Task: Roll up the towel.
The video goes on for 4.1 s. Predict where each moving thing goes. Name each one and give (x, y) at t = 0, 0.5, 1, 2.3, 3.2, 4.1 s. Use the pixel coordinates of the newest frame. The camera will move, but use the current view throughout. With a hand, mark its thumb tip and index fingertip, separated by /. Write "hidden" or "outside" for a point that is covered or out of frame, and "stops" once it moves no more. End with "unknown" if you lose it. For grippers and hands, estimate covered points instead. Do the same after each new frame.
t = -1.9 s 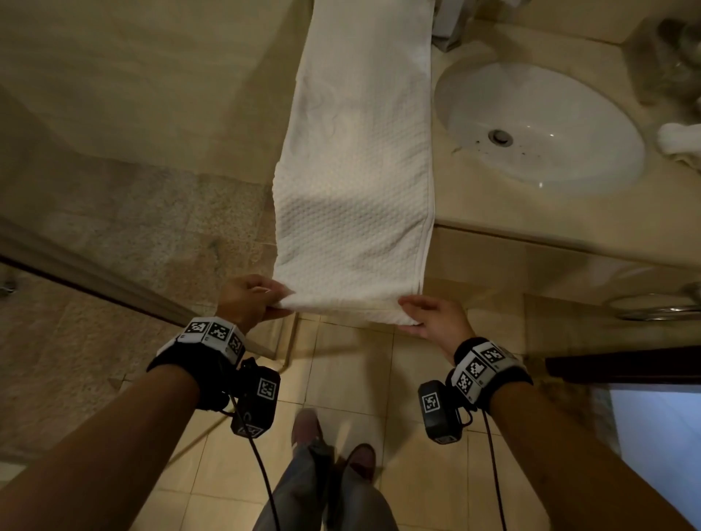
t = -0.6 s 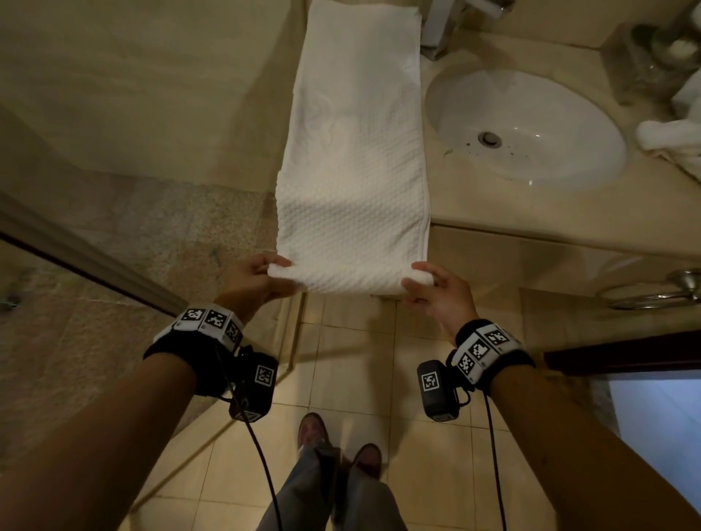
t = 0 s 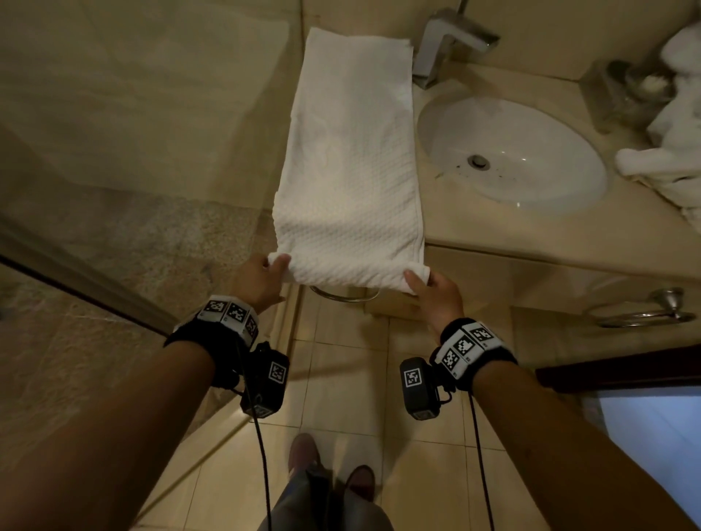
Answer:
white textured towel: (350, 173) (350, 171) (349, 161) (350, 141) (353, 118) (357, 103)
left hand: (287, 251)/(279, 262) (288, 243)/(278, 245) (282, 254)/(278, 243) (288, 191)/(285, 207) (350, 192)/(339, 168) (355, 181)/(347, 157)
right hand: (401, 268)/(403, 270) (401, 266)/(407, 263) (397, 274)/(404, 253) (372, 251)/(358, 206) (362, 223)/(359, 179) (357, 190)/(355, 152)

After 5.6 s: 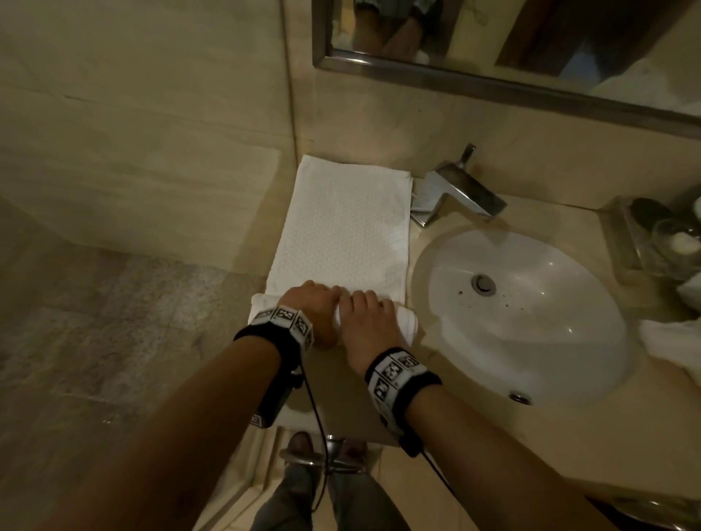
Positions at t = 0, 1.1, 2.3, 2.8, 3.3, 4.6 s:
white textured towel: (344, 250) (342, 245) (343, 264) (340, 270) (338, 274) (343, 287)
left hand: (342, 327)/(344, 290) (341, 310)/(341, 281) (343, 340)/(347, 292) (352, 343)/(348, 299) (358, 347)/(338, 299) (347, 343)/(348, 291)
right hand: (349, 337)/(343, 291) (345, 314)/(351, 286) (366, 330)/(356, 287) (352, 346)/(354, 300) (357, 335)/(355, 311) (360, 337)/(354, 294)

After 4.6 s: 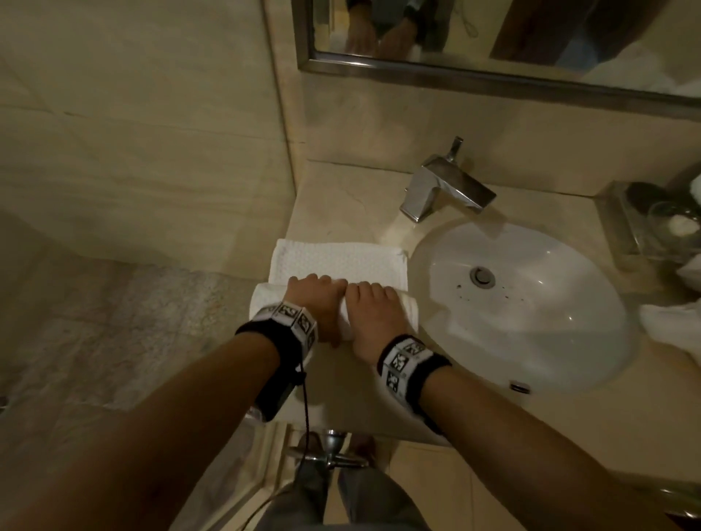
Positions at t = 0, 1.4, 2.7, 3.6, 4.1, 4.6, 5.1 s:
white textured towel: (337, 285) (344, 306) (345, 311) (350, 305) (501, 293) (644, 336) (598, 235)
left hand: (344, 339)/(344, 289) (344, 328)/(347, 272) (345, 326)/(319, 285) (299, 265)/(297, 290) (469, 246)/(452, 262) (619, 293)/(560, 300) (571, 195)/(522, 213)
right hand: (356, 333)/(349, 291) (351, 316)/(355, 291) (372, 309)/(372, 277) (405, 280)/(408, 298) (574, 296)/(567, 308) outside (660, 219)/(646, 227)

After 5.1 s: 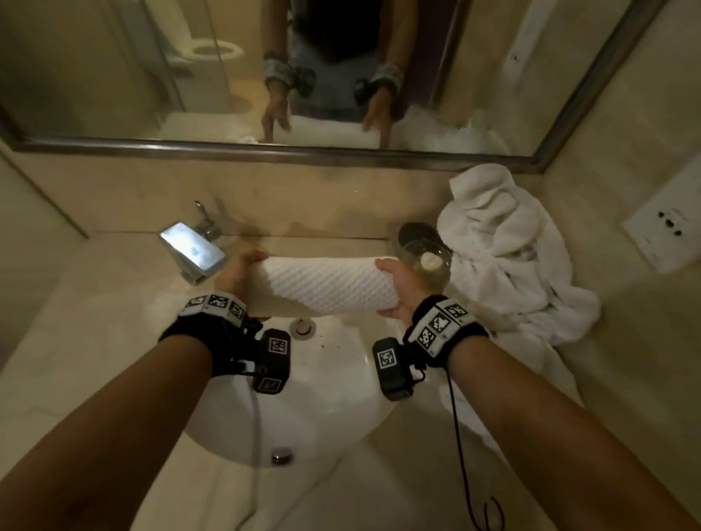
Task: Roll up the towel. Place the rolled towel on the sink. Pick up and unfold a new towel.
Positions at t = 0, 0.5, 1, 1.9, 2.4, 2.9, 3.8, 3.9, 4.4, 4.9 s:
white textured towel: (323, 286) (327, 236) (326, 240) stops
white textured towel: (531, 367) (531, 367) (531, 367) (531, 367) (462, 371) (298, 325) (12, 426) (12, 426) (57, 404) (63, 431)
left hand: (274, 252)/(260, 270) (272, 203)/(268, 227) (280, 202)/(266, 228) unknown
right hand: (374, 264)/(378, 271) (367, 219)/(373, 230) (365, 220)/(386, 234) (536, 328)/(530, 334) (475, 361)/(480, 369) (302, 330)/(302, 349) (65, 412)/(80, 423) (65, 402)/(74, 406) (106, 315)/(160, 311) (68, 342)/(137, 335)

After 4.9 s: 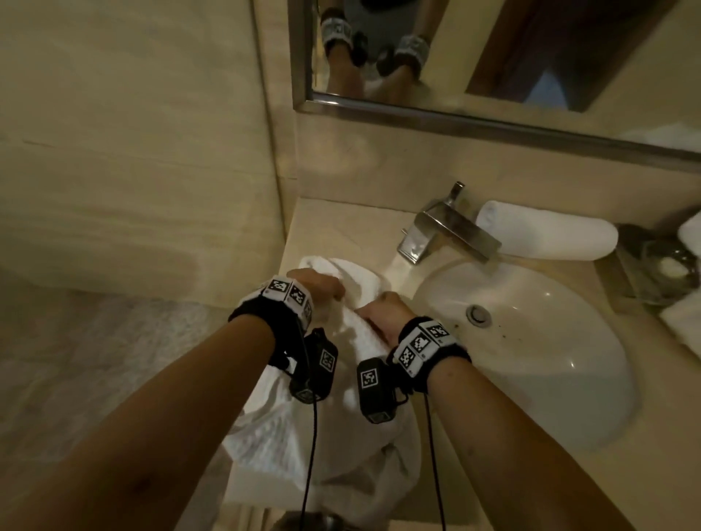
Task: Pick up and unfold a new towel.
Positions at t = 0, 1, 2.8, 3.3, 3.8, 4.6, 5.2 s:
white textured towel: (334, 394) outside outside outside outside outside outside
left hand: (346, 295)/(318, 288) outside/(381, 520) unknown
right hand: (340, 310)/(367, 307) outside outside outside (426, 489)/(421, 471) outside (450, 454)/(461, 445)

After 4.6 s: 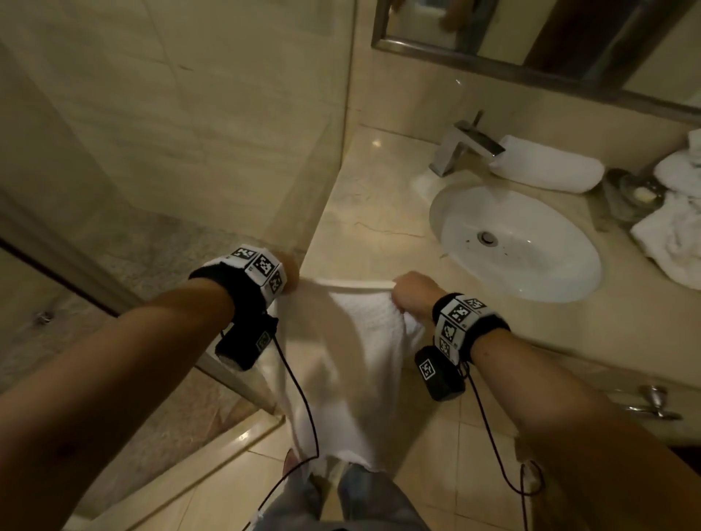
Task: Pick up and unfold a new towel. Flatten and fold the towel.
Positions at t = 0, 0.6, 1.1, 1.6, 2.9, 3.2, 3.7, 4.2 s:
white textured towel: (342, 367) (357, 248) (365, 218) (369, 236) (378, 185) (379, 188) (367, 196) (368, 202)
left hand: (294, 277)/(281, 287) (303, 130)/(307, 125) (320, 77)/(315, 71) (354, 162)/(348, 143) (364, 110)/(363, 112) (375, 140)/(355, 128) (379, 160)/(353, 129) (362, 129)/(349, 119)
right hand: (401, 300)/(394, 307) (447, 221)/(455, 232) (465, 190)/(470, 183) (424, 166)/(425, 177) (419, 144)/(433, 144) (403, 147)/(434, 122) (389, 165)/(399, 132) (384, 162)/(400, 139)

